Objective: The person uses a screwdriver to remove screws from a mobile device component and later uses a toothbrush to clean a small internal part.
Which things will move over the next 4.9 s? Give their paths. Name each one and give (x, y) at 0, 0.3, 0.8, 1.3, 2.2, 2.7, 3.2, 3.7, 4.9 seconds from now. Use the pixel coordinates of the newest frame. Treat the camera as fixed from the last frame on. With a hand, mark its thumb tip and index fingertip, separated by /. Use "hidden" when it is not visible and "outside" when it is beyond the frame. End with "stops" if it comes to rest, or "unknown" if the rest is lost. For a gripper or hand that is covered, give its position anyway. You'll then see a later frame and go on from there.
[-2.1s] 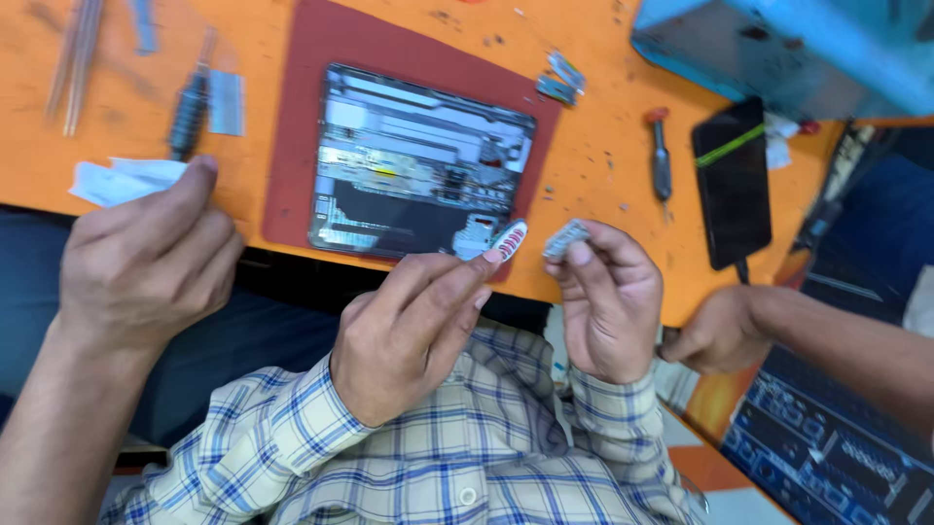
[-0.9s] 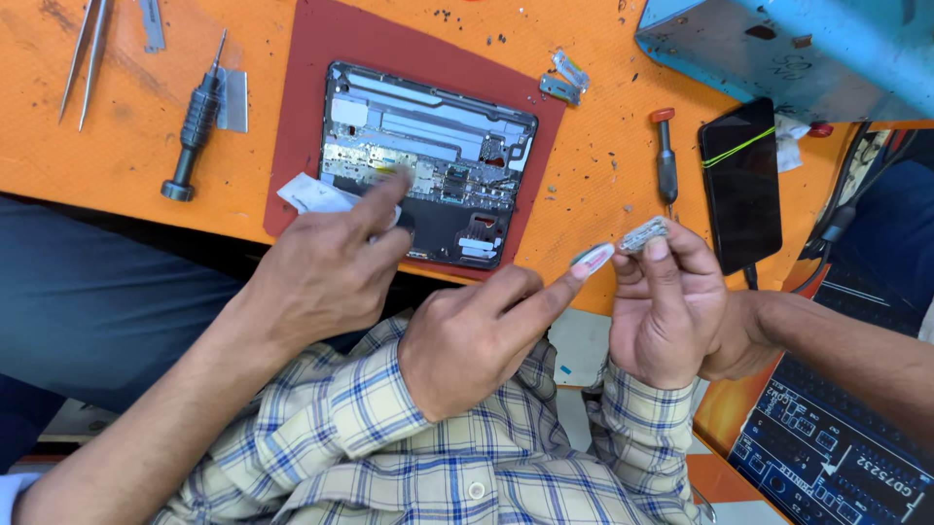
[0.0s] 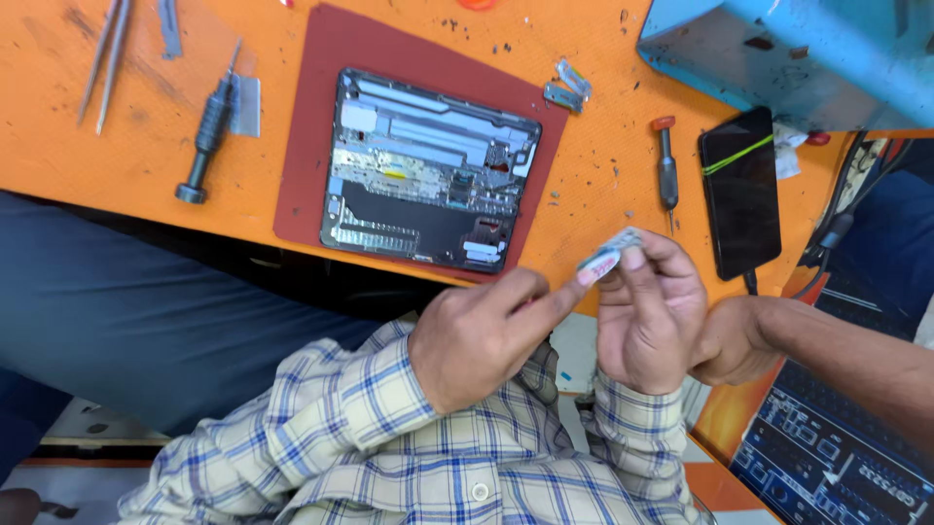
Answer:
pink and white toothbrush: (590, 274) (577, 276) (467, 130) (508, 235) (528, 257) (551, 276) (551, 282) (558, 289) (596, 277)
small metal hinge part: (622, 242) (641, 239) (616, 224) (583, 232) (602, 250) (601, 290) (597, 296) (601, 305) (614, 253)
left hand: (550, 311)/(592, 272) (545, 317)/(575, 275) (474, 135)/(486, 74) (557, 252)/(550, 232) (570, 267)/(569, 247) (583, 295)/(582, 288) (580, 295)/(585, 297) (590, 302)/(584, 309) (556, 315)/(609, 273)
right hand: (630, 260)/(631, 242) (656, 251)/(661, 232) (634, 234)/(638, 213) (594, 244)/(597, 239) (618, 256)/(621, 237) (598, 300)/(603, 282) (598, 306)/(596, 288) (607, 310)/(598, 300) (618, 272)/(608, 255)

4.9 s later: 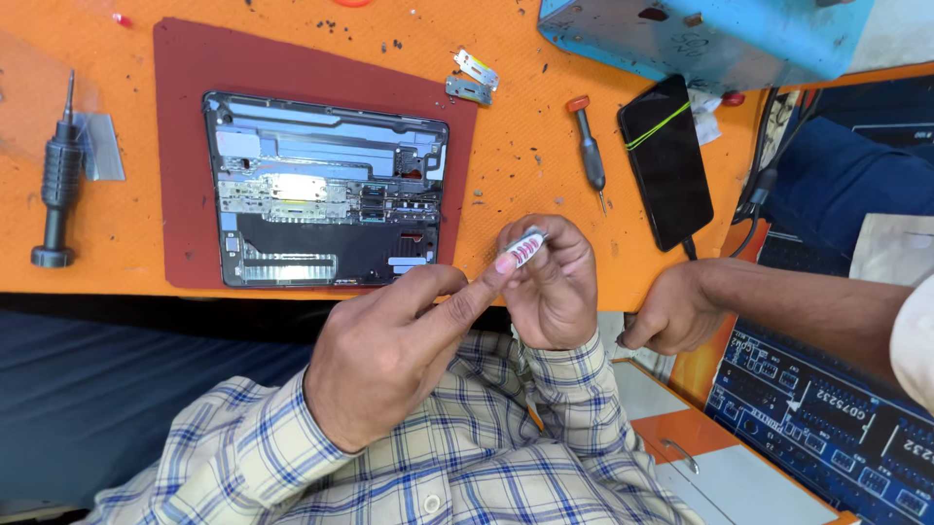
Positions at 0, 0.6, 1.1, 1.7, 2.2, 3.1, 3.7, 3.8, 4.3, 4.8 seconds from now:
pink and white toothbrush: (508, 261) (454, 294) (504, 253) (462, 277) (421, 293) (446, 281) (498, 253) (456, 277) (508, 264) (472, 299)
left hand: (475, 306)/(517, 256) (468, 310)/(516, 252) (456, 313)/(499, 254) (466, 302)/(518, 247) (430, 307)/(482, 248) (442, 310)/(501, 249) (436, 322)/(487, 264) (461, 303)/(513, 244) (472, 315)/(506, 264) (437, 355)/(458, 310)

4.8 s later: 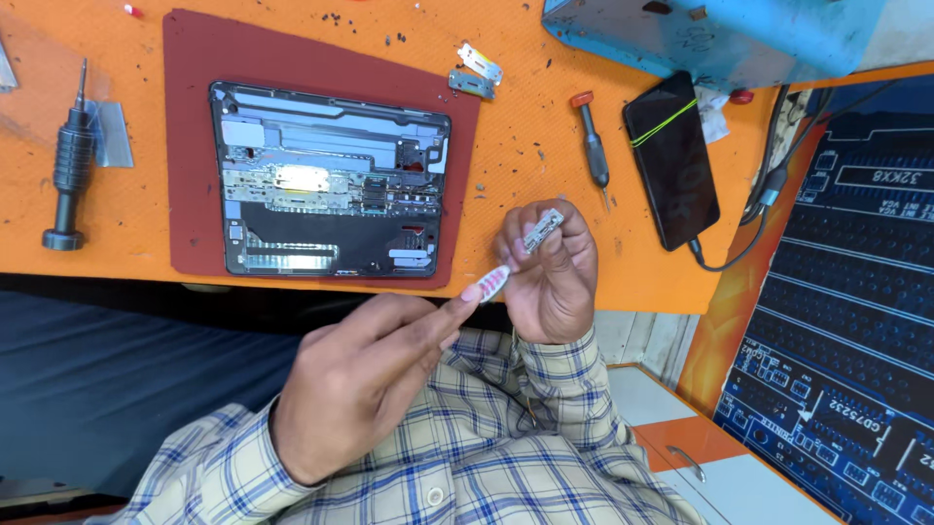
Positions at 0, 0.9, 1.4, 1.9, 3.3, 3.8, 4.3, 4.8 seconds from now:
pink and white toothbrush: (477, 292) (490, 265) (515, 331) (527, 323) stops
small metal hinge part: (541, 229) (543, 282) (558, 242) (521, 242) (521, 256) (519, 258) (515, 261) (525, 255)
metal tweezers: hidden outside outside (87, 158) (423, 314) (422, 311) (402, 296) (429, 316)
left hand: (441, 347)/(463, 302) (476, 305)/(478, 263) outside (155, 265)/(86, 241) (500, 288)/(490, 272) (495, 284)/(481, 265) (479, 270)/(464, 254) (497, 285)/(482, 270)
right hand: (559, 233)/(543, 221) (548, 293)/(547, 269) (580, 251)/(566, 235) (542, 245)/(529, 230) (536, 258)/(524, 241) stops

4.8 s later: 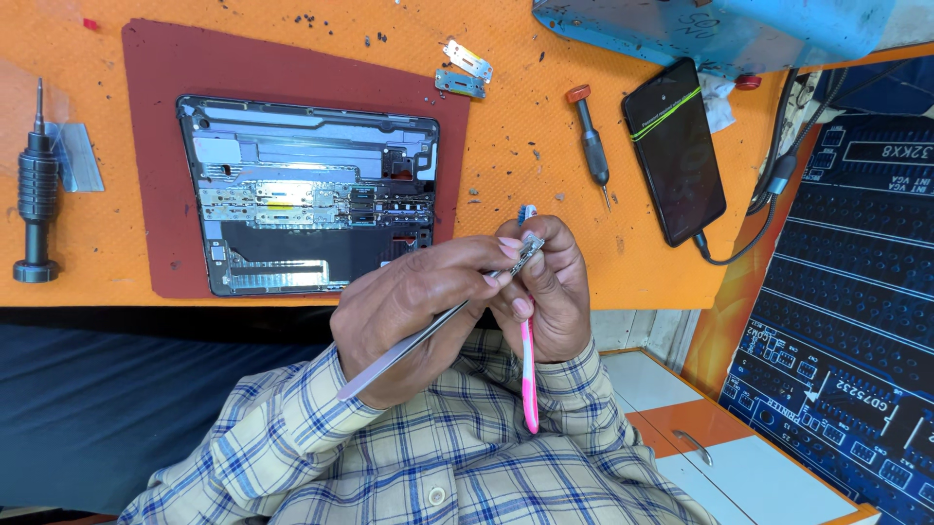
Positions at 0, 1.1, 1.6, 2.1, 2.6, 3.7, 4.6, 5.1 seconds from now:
pink and white toothbrush: (527, 330) (525, 327) (522, 328) (511, 321) (440, 314) (446, 315) (405, 301) (453, 284)
small metal hinge part: (527, 252) (533, 243) (533, 251) (530, 250) (585, 216) (559, 241) (534, 257) (511, 294)
metal tweezers: (423, 335) outside outside hidden hidden hidden outside outside
left hand: (498, 289)/(479, 277) outside outside (507, 325)/(482, 276) (434, 335)/(446, 296) (448, 339)/(501, 289) (424, 317)/(433, 243) (472, 304)/(454, 218)
right hand: (539, 257)/(526, 237) (549, 252)/(540, 236) (550, 259)/(543, 241) (547, 264)/(542, 243) (602, 232)/(596, 207) (559, 263)/(545, 247) (541, 258)/(554, 255) (521, 311)/(528, 261)

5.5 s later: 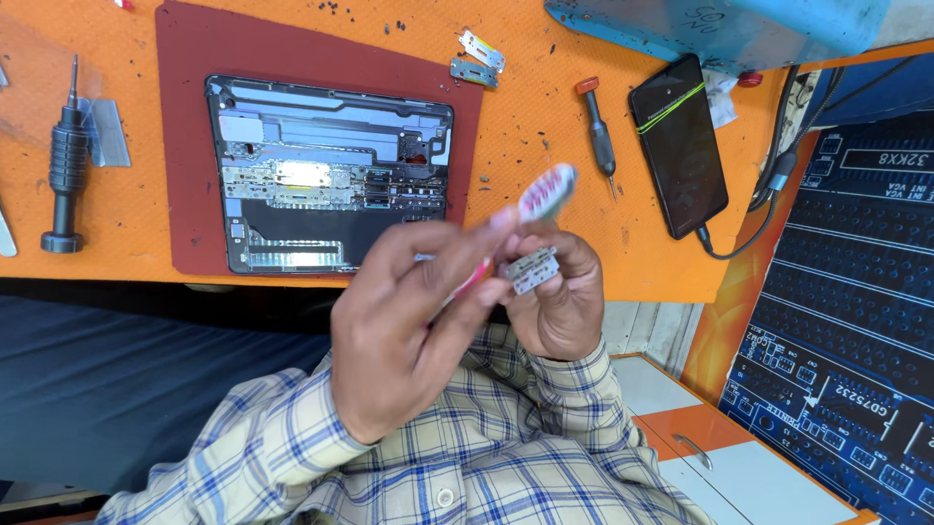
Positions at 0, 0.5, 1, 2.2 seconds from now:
pink and white toothbrush: (474, 276) (448, 304) (455, 282) (454, 281)
small metal hinge part: (533, 270) (559, 242) (538, 248) hidden
left hand: (487, 297)/(484, 217) (454, 332)/(510, 273) (456, 313)/(508, 257) (457, 313)/(513, 255)
right hand: (549, 281)/(528, 251) (565, 263)/(550, 230) (544, 254)/(530, 224) (552, 254)/(548, 226)

